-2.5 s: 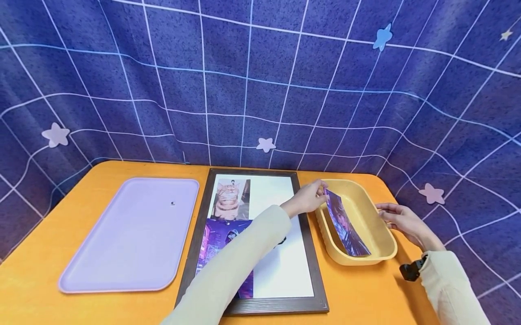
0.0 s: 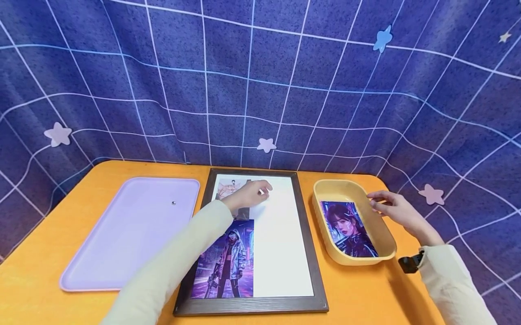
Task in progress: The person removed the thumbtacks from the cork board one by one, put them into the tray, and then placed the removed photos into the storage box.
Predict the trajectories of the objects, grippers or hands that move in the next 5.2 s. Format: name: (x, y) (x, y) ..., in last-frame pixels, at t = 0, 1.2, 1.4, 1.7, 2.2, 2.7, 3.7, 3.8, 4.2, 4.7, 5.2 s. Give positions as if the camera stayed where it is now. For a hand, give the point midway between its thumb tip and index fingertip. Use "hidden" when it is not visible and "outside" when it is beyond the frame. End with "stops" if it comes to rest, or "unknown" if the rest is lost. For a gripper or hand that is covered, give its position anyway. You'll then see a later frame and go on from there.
left hand: (264, 193) (227, 182) (228, 183) (229, 183) (230, 181) stops
right hand: (363, 199) (289, 205) (281, 205) (272, 204) (259, 199) (243, 203) (235, 211) stops

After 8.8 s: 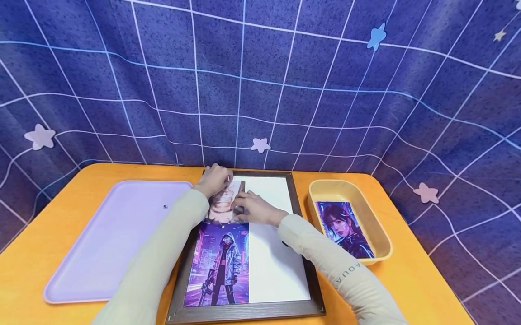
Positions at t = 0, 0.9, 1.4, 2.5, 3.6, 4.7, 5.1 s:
left hand: (225, 181) (226, 182) (225, 184) (214, 187) (186, 190) (174, 196) (175, 195)

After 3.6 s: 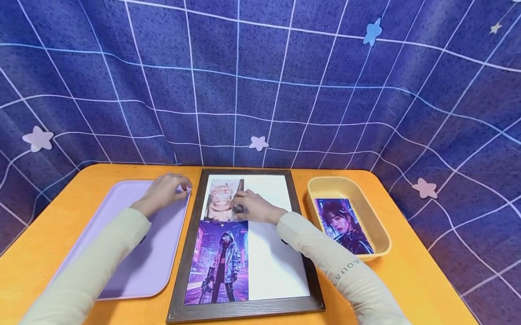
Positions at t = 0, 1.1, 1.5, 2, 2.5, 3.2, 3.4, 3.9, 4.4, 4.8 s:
left hand: (185, 190) (173, 196) (174, 195) (181, 188) (193, 186) (207, 185) (209, 184) (211, 182) stops

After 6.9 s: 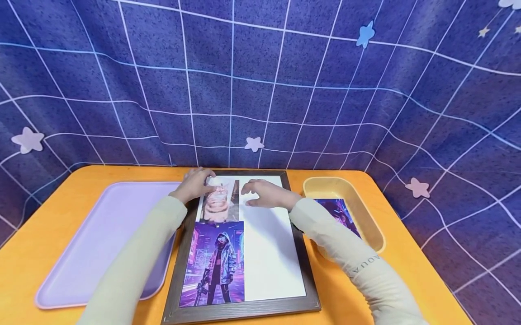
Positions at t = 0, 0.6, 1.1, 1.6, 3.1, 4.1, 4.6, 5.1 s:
ginger cat photo: (220, 200) (219, 200) (220, 199) (220, 198) (220, 195) (224, 189) (227, 183) (235, 180)
left hand: (209, 182) (209, 181) (208, 178) (207, 178) (208, 170) (211, 162) (214, 157) (223, 155)
right hand: (238, 199) (267, 192) (292, 189) (316, 187) (359, 202) stops

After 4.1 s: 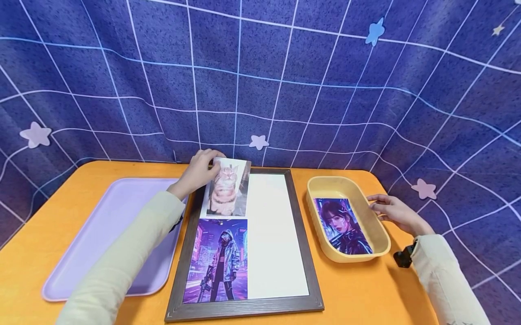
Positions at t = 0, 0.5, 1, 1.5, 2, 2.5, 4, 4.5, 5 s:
ginger cat photo: (229, 187) (232, 181) (240, 178) (255, 179) (273, 180) (296, 181) (333, 197) (335, 203) (333, 208)
left hand: (216, 160) (219, 155) (228, 153) (244, 153) (263, 154) (286, 154) (315, 169) (317, 177) (316, 183)

